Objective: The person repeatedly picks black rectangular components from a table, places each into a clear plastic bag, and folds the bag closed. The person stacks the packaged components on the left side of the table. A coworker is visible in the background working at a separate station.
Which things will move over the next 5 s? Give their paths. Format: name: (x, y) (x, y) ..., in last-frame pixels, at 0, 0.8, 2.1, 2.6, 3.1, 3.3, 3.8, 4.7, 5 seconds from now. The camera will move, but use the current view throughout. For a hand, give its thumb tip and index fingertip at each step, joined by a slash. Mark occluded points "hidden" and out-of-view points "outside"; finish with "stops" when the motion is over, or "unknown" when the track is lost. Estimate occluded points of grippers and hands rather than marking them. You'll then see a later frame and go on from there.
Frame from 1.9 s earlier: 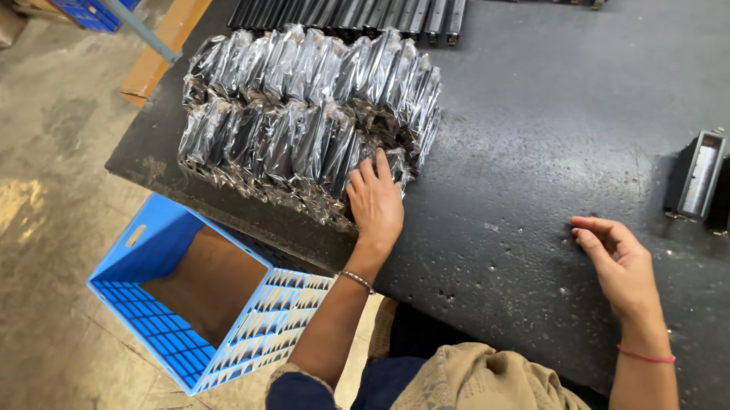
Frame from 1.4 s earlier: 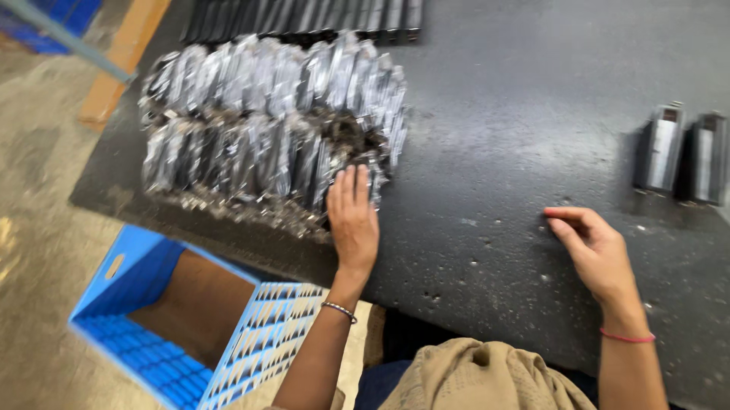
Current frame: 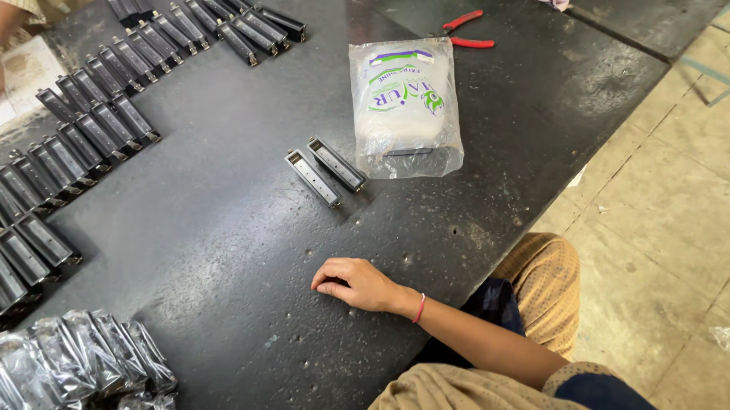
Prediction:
left hand: outside/(338, 400) outside outside unknown
right hand: (321, 289)/(318, 287) (326, 287)/(322, 284) (352, 252)/(346, 250) (410, 136)/(411, 120) (428, 112)/(417, 114) (421, 113)/(414, 116) (419, 111)/(408, 121) (410, 111)/(421, 103) (420, 108)/(422, 101)

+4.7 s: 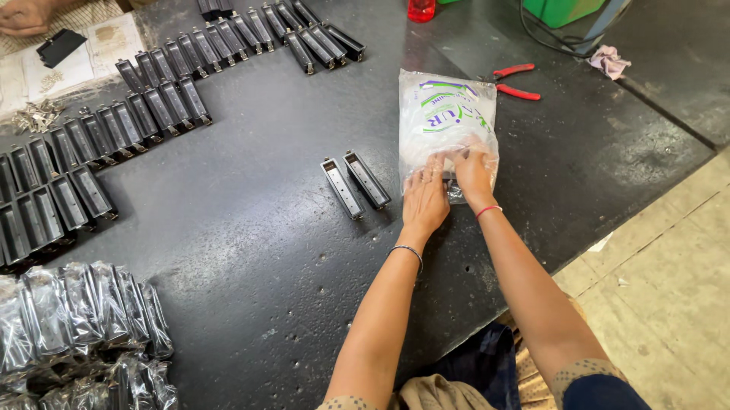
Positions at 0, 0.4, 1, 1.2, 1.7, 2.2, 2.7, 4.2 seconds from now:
clear plastic bag: hidden hidden hidden hidden hidden (460, 261) (450, 257) (271, 244)
left hand: (444, 185)/(439, 152) (443, 187)/(446, 153) (443, 182)/(439, 161) (440, 182)/(440, 155) (447, 185)/(448, 162) (445, 188)/(446, 166) (454, 282)/(433, 246) (239, 243)/(234, 240)
right hand: (447, 144)/(459, 137) (457, 143)/(461, 136) (456, 165)/(459, 163) (459, 157)/(461, 152) (452, 166)/(455, 164) (493, 225)/(485, 226) (465, 214)/(461, 215) (451, 200)/(445, 191)

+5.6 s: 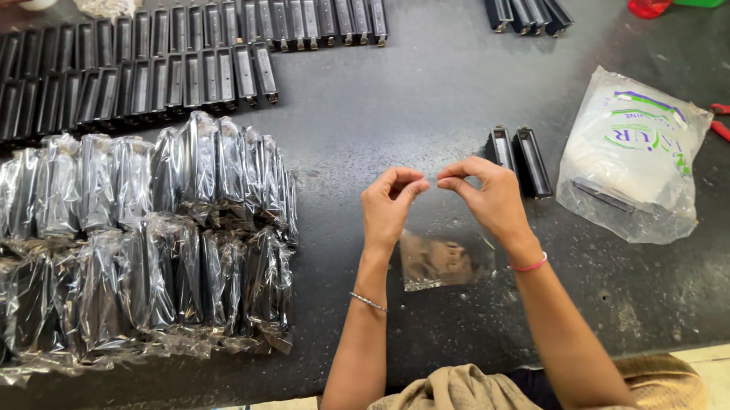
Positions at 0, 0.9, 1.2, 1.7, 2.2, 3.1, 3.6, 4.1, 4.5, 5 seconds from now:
clear plastic bag: (439, 241) (440, 247) (447, 251) (442, 254) (434, 204) (469, 216) (530, 196) (439, 215) (384, 184) (374, 185)
left hand: (423, 183)/(420, 178) (419, 180)/(419, 181) (430, 180)/(427, 192) (420, 175)/(421, 185) (401, 168)/(401, 181) (459, 203)/(456, 220) (498, 247)/(496, 257) (400, 188)/(396, 187) (336, 172)/(333, 175) (425, 213)/(411, 167)
right hand: (440, 183)/(441, 174) (442, 185)/(441, 187) (448, 178)/(447, 184) (447, 184)/(434, 189) (478, 182)/(454, 187) (490, 222)/(471, 200) (480, 164)/(511, 152) (414, 230)/(419, 174) (414, 233)/(424, 165) (421, 221)/(419, 171)

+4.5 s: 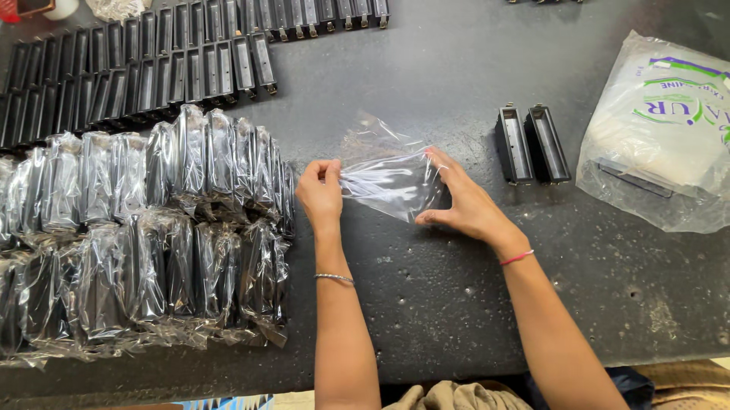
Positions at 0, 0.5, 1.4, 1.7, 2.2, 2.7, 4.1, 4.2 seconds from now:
black rectangular component: (512, 145) (512, 145) (475, 171) (449, 184) (419, 179) (422, 166) (415, 165) (413, 168)
clear plastic bag: (386, 173) (375, 174) (360, 168) (361, 167) (377, 166) (386, 151) (417, 167) (413, 173)
left hand: (338, 162)/(335, 166) (430, 202)/(413, 153) (406, 166)/(406, 151) (407, 167)/(407, 152) (430, 175)/(425, 153) (430, 171)/(426, 149) (464, 208)/(463, 186) (453, 203)/(456, 184)
right hand: (417, 223)/(426, 151) (426, 212)/(422, 158) (502, 162)/(497, 165) (469, 175)/(466, 178) (436, 186)/(438, 181) (444, 175)/(441, 173) (445, 189)/(433, 182) (447, 189)/(434, 181)

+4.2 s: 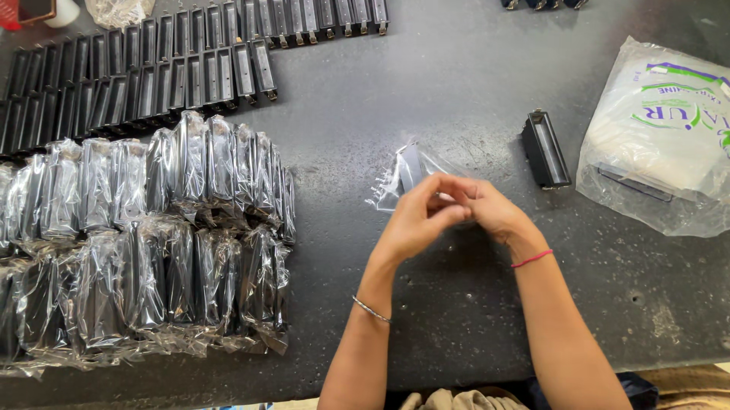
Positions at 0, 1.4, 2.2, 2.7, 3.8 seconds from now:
black rectangular component: (413, 173) (428, 211) (422, 197) (437, 187) (426, 207)
clear plastic bag: (413, 178) (430, 209) (421, 194) (426, 173) (425, 200)
left hand: (454, 208)/(456, 189) (430, 191)/(410, 191) (424, 172)/(414, 154) (363, 157)/(348, 146) (418, 188)/(417, 169)
right hand: (447, 194)/(434, 186) (476, 181)/(472, 177) (456, 182)/(449, 168) (450, 177)/(445, 164) (435, 195)/(426, 183)

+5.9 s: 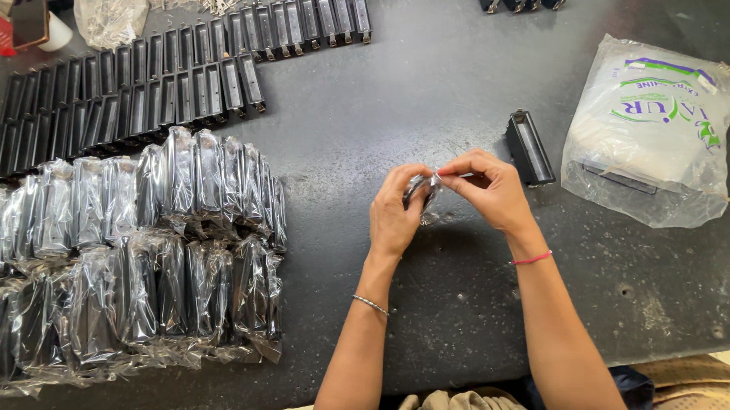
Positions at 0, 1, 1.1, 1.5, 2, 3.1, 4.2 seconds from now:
black rectangular component: (420, 194) (428, 194) (431, 194) (436, 193) (431, 188) (442, 181) (328, 192)
clear plastic bag: (423, 191) (432, 191) (433, 191) (437, 192) (433, 186) (442, 181) (330, 191)
left hand: (426, 186)/(426, 171) (438, 193)/(429, 171) (437, 195)/(437, 172) (440, 195)/(441, 175) (435, 187)/(432, 175) (439, 183)/(440, 161) (330, 195)/(315, 184)
right hand: (446, 179)/(442, 170) (451, 179)/(435, 167) (450, 177)/(437, 166) (448, 170)/(446, 167) (451, 174)/(439, 175) (454, 164)/(450, 166) (447, 160)/(444, 146)

